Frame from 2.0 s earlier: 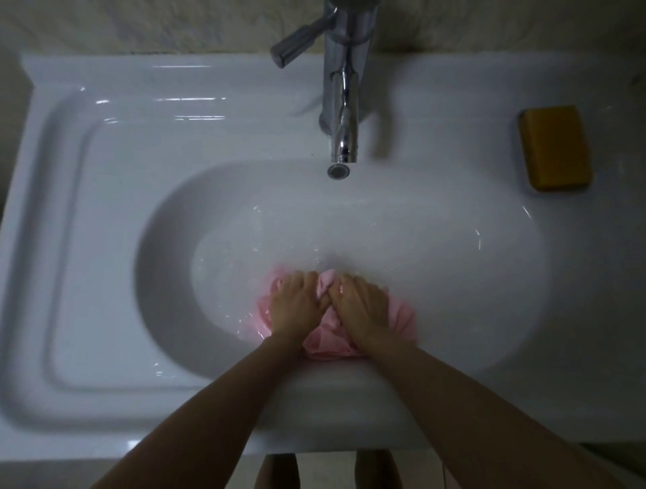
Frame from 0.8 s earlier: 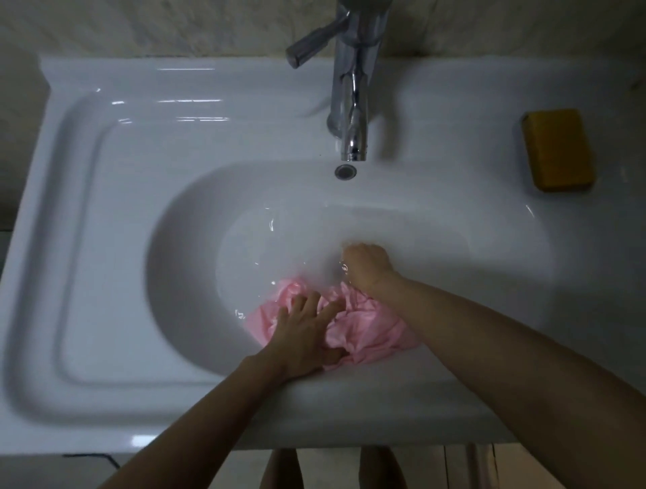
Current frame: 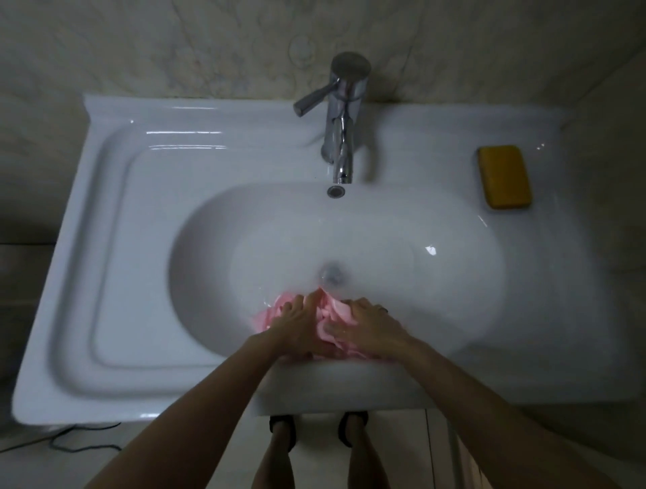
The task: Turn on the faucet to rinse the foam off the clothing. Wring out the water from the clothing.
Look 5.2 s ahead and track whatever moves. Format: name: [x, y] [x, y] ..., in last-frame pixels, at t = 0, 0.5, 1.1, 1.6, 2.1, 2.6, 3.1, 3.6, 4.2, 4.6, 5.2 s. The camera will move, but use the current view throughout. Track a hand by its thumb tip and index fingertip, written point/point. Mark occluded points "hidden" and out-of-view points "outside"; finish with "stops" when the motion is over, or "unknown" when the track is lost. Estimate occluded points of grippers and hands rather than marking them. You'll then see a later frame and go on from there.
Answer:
left hand: [344, 353]/[322, 291] [349, 354]/[322, 309] [319, 416]/[316, 321] [318, 414]/[316, 320] [319, 414]/[316, 320] [319, 416]/[315, 320] [333, 382]/[315, 319] [313, 325]/[289, 308] [311, 331]/[294, 311] [313, 329]/[296, 309] [315, 328]/[296, 307]
right hand: [320, 322]/[339, 310] [330, 340]/[341, 306] [356, 414]/[344, 322] [354, 412]/[344, 321] [353, 414]/[344, 321] [353, 415]/[344, 323] [332, 342]/[338, 303] [345, 289]/[345, 273] [343, 284]/[345, 281] [342, 281]/[347, 271] [340, 278]/[348, 276]

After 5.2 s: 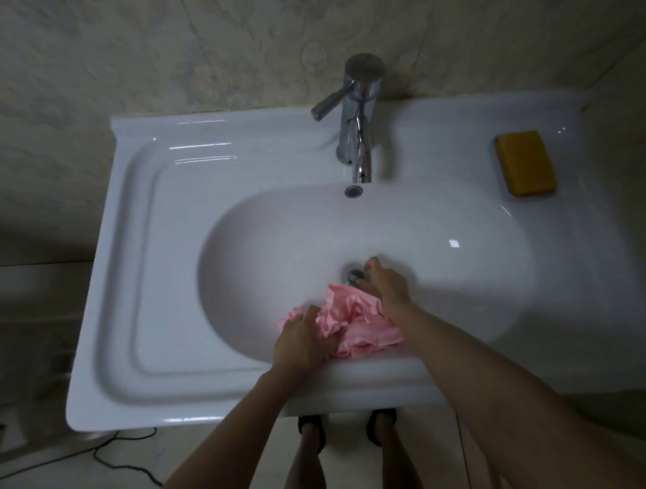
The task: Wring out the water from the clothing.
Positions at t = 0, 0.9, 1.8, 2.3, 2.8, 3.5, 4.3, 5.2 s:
pink shirt: [348, 324] [344, 320] [268, 235] [319, 101] hidden [318, 124] hidden [443, 27]
left hand: [343, 327]/[321, 308] [332, 297]/[318, 297] [315, 34]/[306, 2] [226, 146]/[191, 65] unknown
right hand: [362, 277]/[369, 274] [359, 325]/[359, 293] unknown

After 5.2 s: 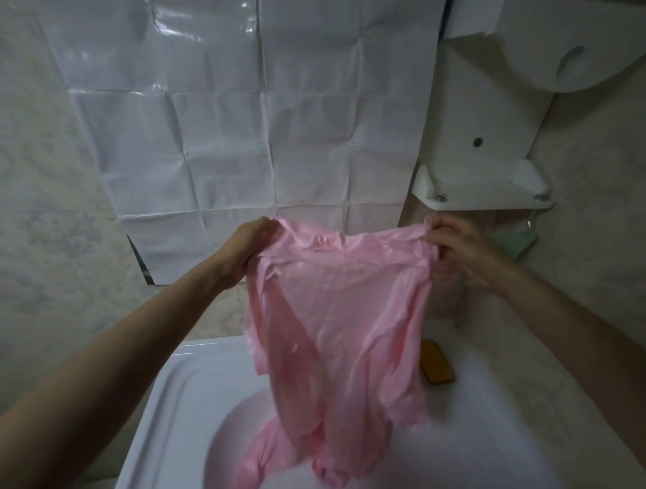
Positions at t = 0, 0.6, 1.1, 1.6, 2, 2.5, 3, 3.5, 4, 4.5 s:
pink shirt: [338, 343] [339, 324] [339, 340] [355, 264] [323, 307] [336, 312] [328, 300] [344, 301] [331, 349] [340, 331]
left hand: [277, 226]/[289, 235] [296, 211]/[289, 218] [338, 204]/[334, 183] [384, 320]/[359, 305] [329, 268]/[323, 268] [330, 278]/[321, 218] [381, 331]/[353, 320] [320, 302]/[318, 286] [360, 321]/[365, 294] [356, 329]/[338, 279]
right hand: [422, 237]/[419, 234] [415, 205]/[403, 185] [345, 208]/[334, 207] [341, 66]/[329, 67] [415, 280]/[407, 257] [344, 254]/[338, 217] [315, 214]/[299, 190] [446, 251]/[434, 238] [348, 345]/[358, 267] [354, 261]/[345, 258]

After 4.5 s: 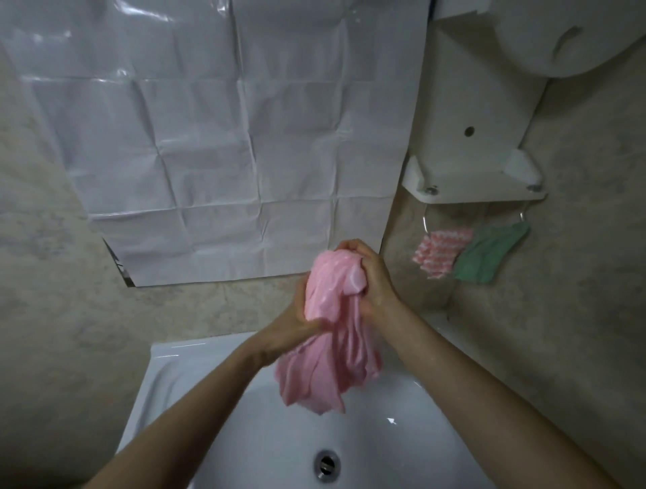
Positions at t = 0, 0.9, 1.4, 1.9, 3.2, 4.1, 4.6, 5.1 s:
pink shirt: [329, 333] [320, 349] [325, 370] [325, 362] [322, 343] [331, 316] [323, 330] [322, 282]
left hand: [345, 332]/[327, 278] [353, 315]/[345, 294] unknown
right hand: [342, 259]/[333, 256] [283, 282]/[298, 267] [305, 275]/[315, 278] [309, 266]/[320, 269] [319, 251]/[308, 249] [315, 315]/[305, 298] [306, 298]/[305, 292] [311, 290]/[316, 288]

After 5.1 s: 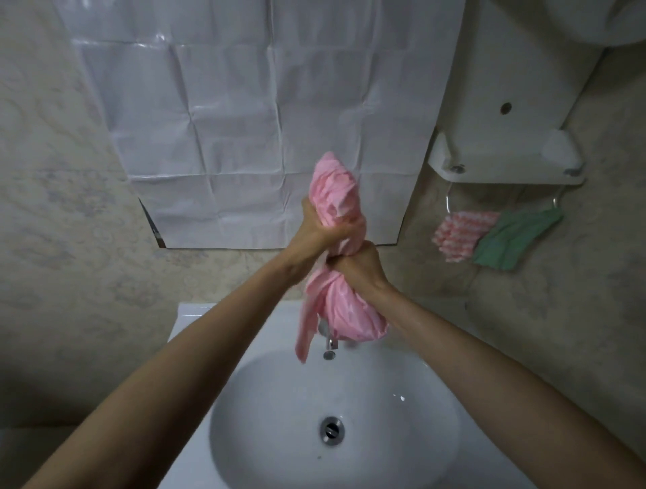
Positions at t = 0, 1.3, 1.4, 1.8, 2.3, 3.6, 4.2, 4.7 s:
pink shirt: [337, 252] [334, 233] [331, 234] [347, 222] [333, 212] [346, 168] [353, 189] [371, 197]
left hand: [365, 228]/[331, 201] [353, 273]/[357, 276] [354, 273]/[358, 277] [376, 294]/[358, 257] [356, 259]/[345, 252] [343, 229]/[341, 227] [352, 240]/[342, 224] [357, 246]/[353, 234]

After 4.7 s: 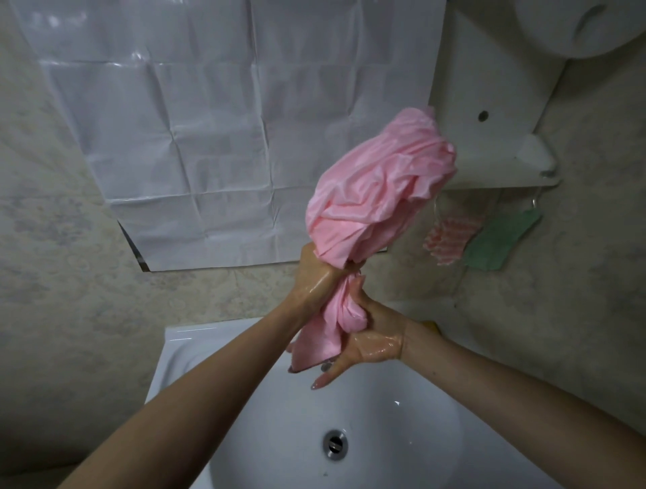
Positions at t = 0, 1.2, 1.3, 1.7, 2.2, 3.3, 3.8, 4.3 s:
pink shirt: [366, 210] [382, 221] [378, 217] [375, 201] [380, 195] [367, 209] [316, 294] [334, 312]
left hand: [356, 260]/[352, 248] [356, 270]/[360, 261] [357, 271]/[355, 265] [357, 261]/[348, 251] [345, 252]/[344, 249] [350, 261]/[338, 248] [325, 288]/[320, 276] [331, 291]/[325, 283]
right hand: [341, 277]/[281, 325] [308, 329]/[299, 319] [312, 326]/[307, 320] [311, 322]/[316, 317] [330, 311]/[329, 309] [300, 308]/[305, 311] [312, 306]/[317, 225] [332, 286]/[332, 275]

